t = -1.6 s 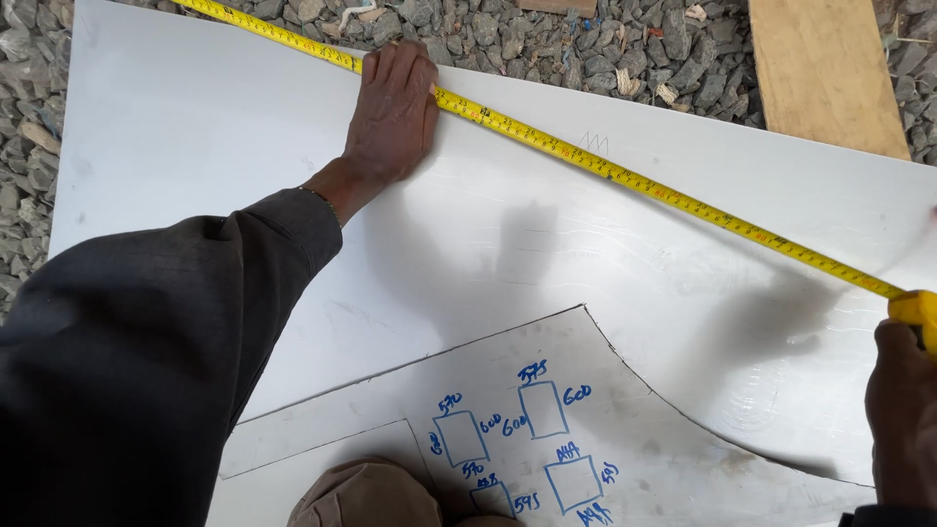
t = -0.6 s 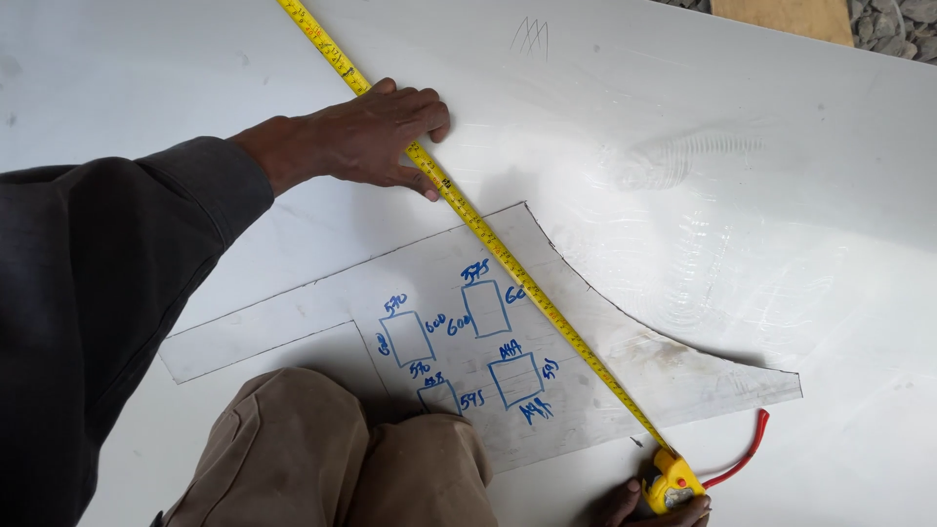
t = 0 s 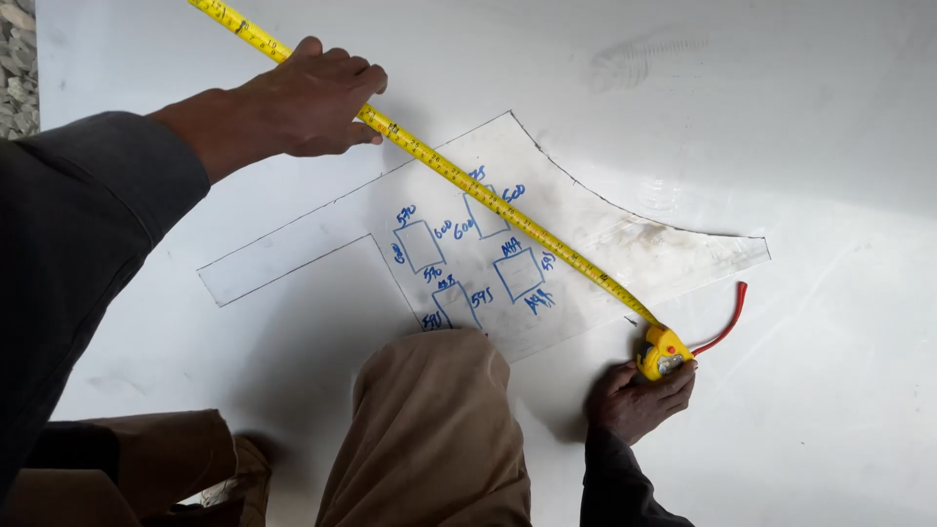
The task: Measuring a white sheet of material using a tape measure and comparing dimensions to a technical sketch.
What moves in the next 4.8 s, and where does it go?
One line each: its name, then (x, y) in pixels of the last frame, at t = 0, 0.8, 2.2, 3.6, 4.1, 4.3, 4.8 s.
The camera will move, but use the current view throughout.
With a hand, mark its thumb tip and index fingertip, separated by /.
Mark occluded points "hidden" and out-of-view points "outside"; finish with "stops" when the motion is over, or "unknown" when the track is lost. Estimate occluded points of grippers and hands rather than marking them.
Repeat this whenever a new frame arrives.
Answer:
yellow tape measure: (471, 187) (346, 263) (336, 344) outside outside outside outside
left hand: (376, 145)/(367, 108) (253, 252)/(284, 247) (199, 351)/(205, 344) outside outside outside outside
right hand: (638, 373)/(696, 370) (604, 417)/(632, 396) (577, 424)/(611, 394) outside outside outside outside

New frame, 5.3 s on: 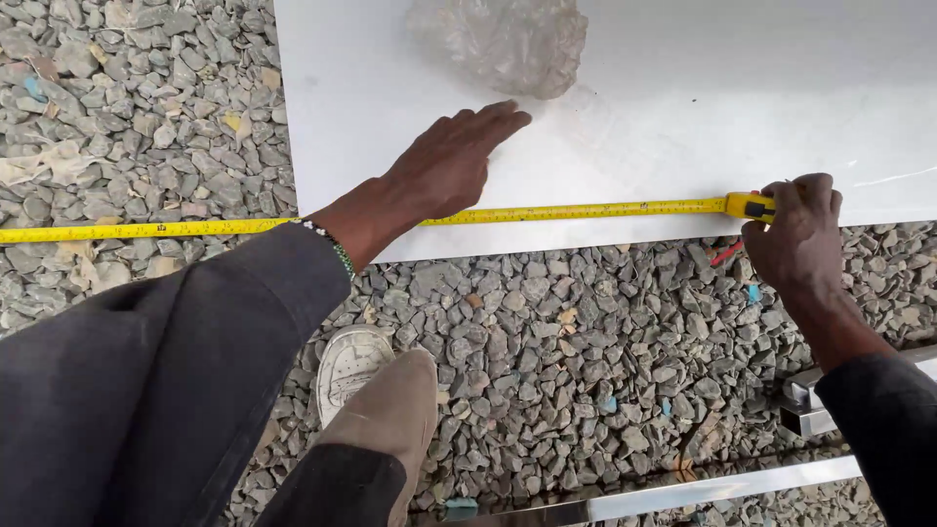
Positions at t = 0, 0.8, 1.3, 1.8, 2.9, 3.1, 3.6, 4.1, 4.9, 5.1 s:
yellow tape measure: (468, 217) (428, 166) (397, 200) (462, 217) (480, 204) (467, 203) (474, 191) (477, 198) (469, 206) (466, 207)
small yellow pencil: hidden hidden hidden hidden (388, 235) (315, 247) (288, 235) stops
left hand: (472, 156)/(507, 119) (313, 195)/(311, 174) (244, 244)/(242, 220) (265, 232)/(281, 223) (287, 224)/(297, 218) (290, 223)/(300, 218) (307, 216)/(313, 213) (305, 212)/(311, 211) (301, 212)/(302, 211) (302, 213)/(303, 212)
right hand: (759, 224)/(769, 193) (777, 151)/(783, 127) (698, 166)/(708, 158) unknown

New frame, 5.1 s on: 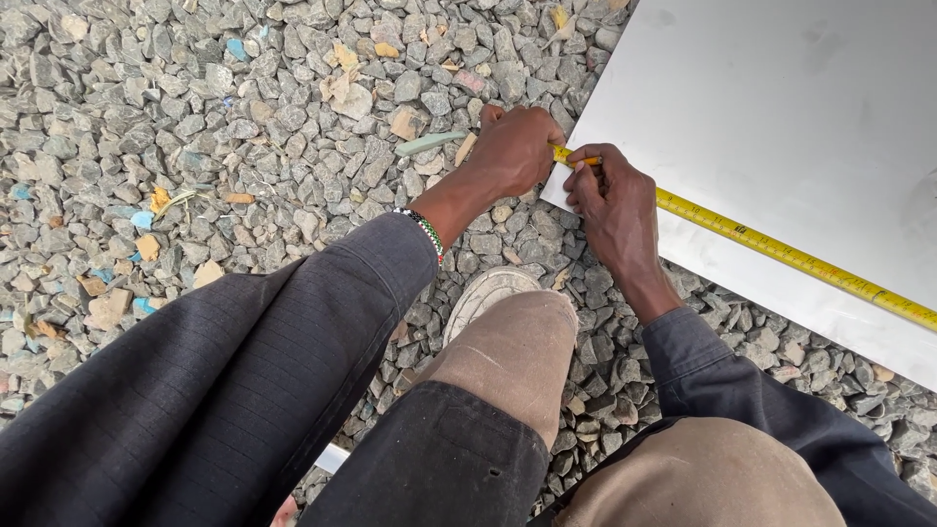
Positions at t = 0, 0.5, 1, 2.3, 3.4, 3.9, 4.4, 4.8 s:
yellow tape measure: (747, 236) (746, 236) (743, 235) (742, 233) (790, 256) (799, 260) stops
small yellow pencil: (590, 161) (584, 163) (584, 163) (588, 161) (709, 167) (724, 205) (718, 207) (716, 207)
right hand: (583, 165)/(570, 164) (579, 167)/(568, 163) (577, 170)/(565, 166) (578, 165)/(565, 166) (681, 197)/(690, 178) (696, 207)/(699, 207) stops

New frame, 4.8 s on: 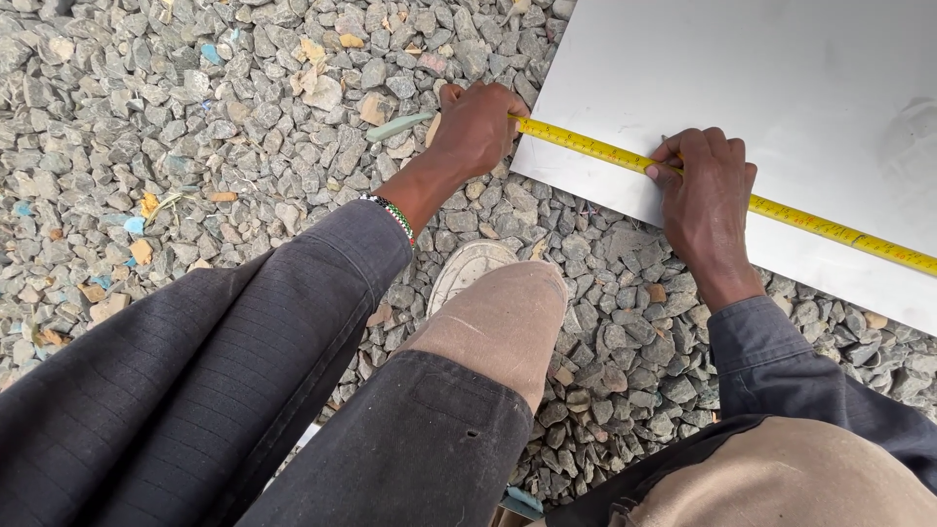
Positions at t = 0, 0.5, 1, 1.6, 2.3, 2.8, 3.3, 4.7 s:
yellow tape measure: (761, 206) (760, 206) (757, 205) (755, 206) (672, 173) (717, 190) (716, 190) (861, 250)
small yellow pencil: (675, 164) (676, 164) (676, 164) (672, 167) (729, 175) (805, 203) (777, 197) outside
left hand: (517, 117)/(533, 127) (518, 117)/(530, 125) (517, 125)/(530, 127) (522, 132)/(531, 134) (490, 113)/(501, 122) (522, 133)/(537, 130) (518, 127)/(535, 125) (519, 126)/(526, 123)
right hand: (657, 167)/(659, 162) (656, 166)/(659, 163) (655, 167)/(657, 163) (652, 167)/(654, 164) (696, 182)/(703, 177) (767, 203)/(772, 200) (737, 198)/(749, 194) outside

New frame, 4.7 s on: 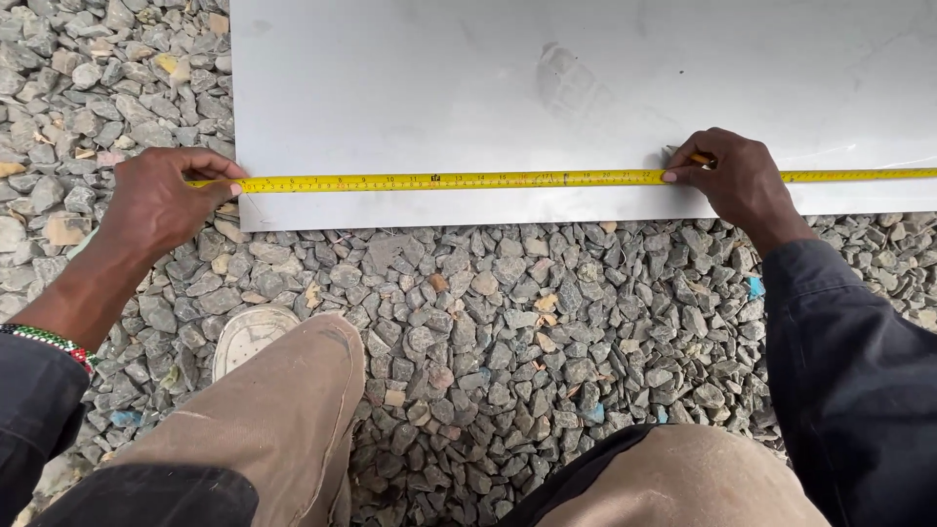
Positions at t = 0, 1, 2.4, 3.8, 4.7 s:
yellow tape measure: (564, 179) (534, 188) (611, 185) (565, 187) (559, 186)
small yellow pencil: (698, 158) (724, 169) (781, 168) (760, 171) (767, 171)
right hand: (668, 179)/(674, 175) (703, 182)/(703, 180) (735, 195)/(750, 172) (729, 188)/(737, 186) (729, 187)/(739, 184)

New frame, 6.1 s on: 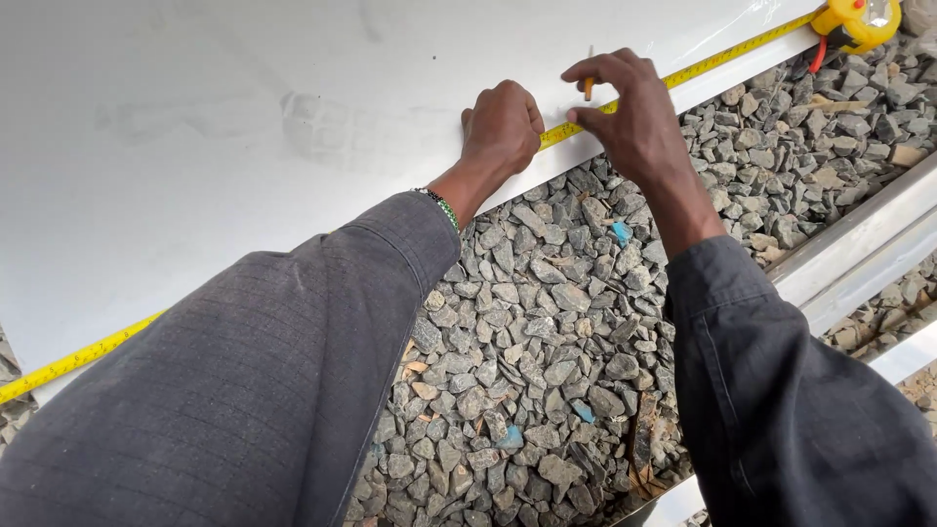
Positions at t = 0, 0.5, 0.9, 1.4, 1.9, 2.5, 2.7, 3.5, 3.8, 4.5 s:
small yellow pencil: (589, 85) (582, 121) (581, 125) (593, 111) (583, 125) (593, 117) (590, 118) (589, 117) (598, 114) (597, 119)
right hand: (574, 118)/(570, 90) (565, 127)/(569, 135) (565, 127)/(567, 140) (576, 121)/(572, 135) (569, 133)/(569, 143) (578, 120)/(578, 132) (574, 129)/(574, 143) (573, 122)/(584, 144) (588, 113)/(583, 128) (581, 121)/(578, 134)

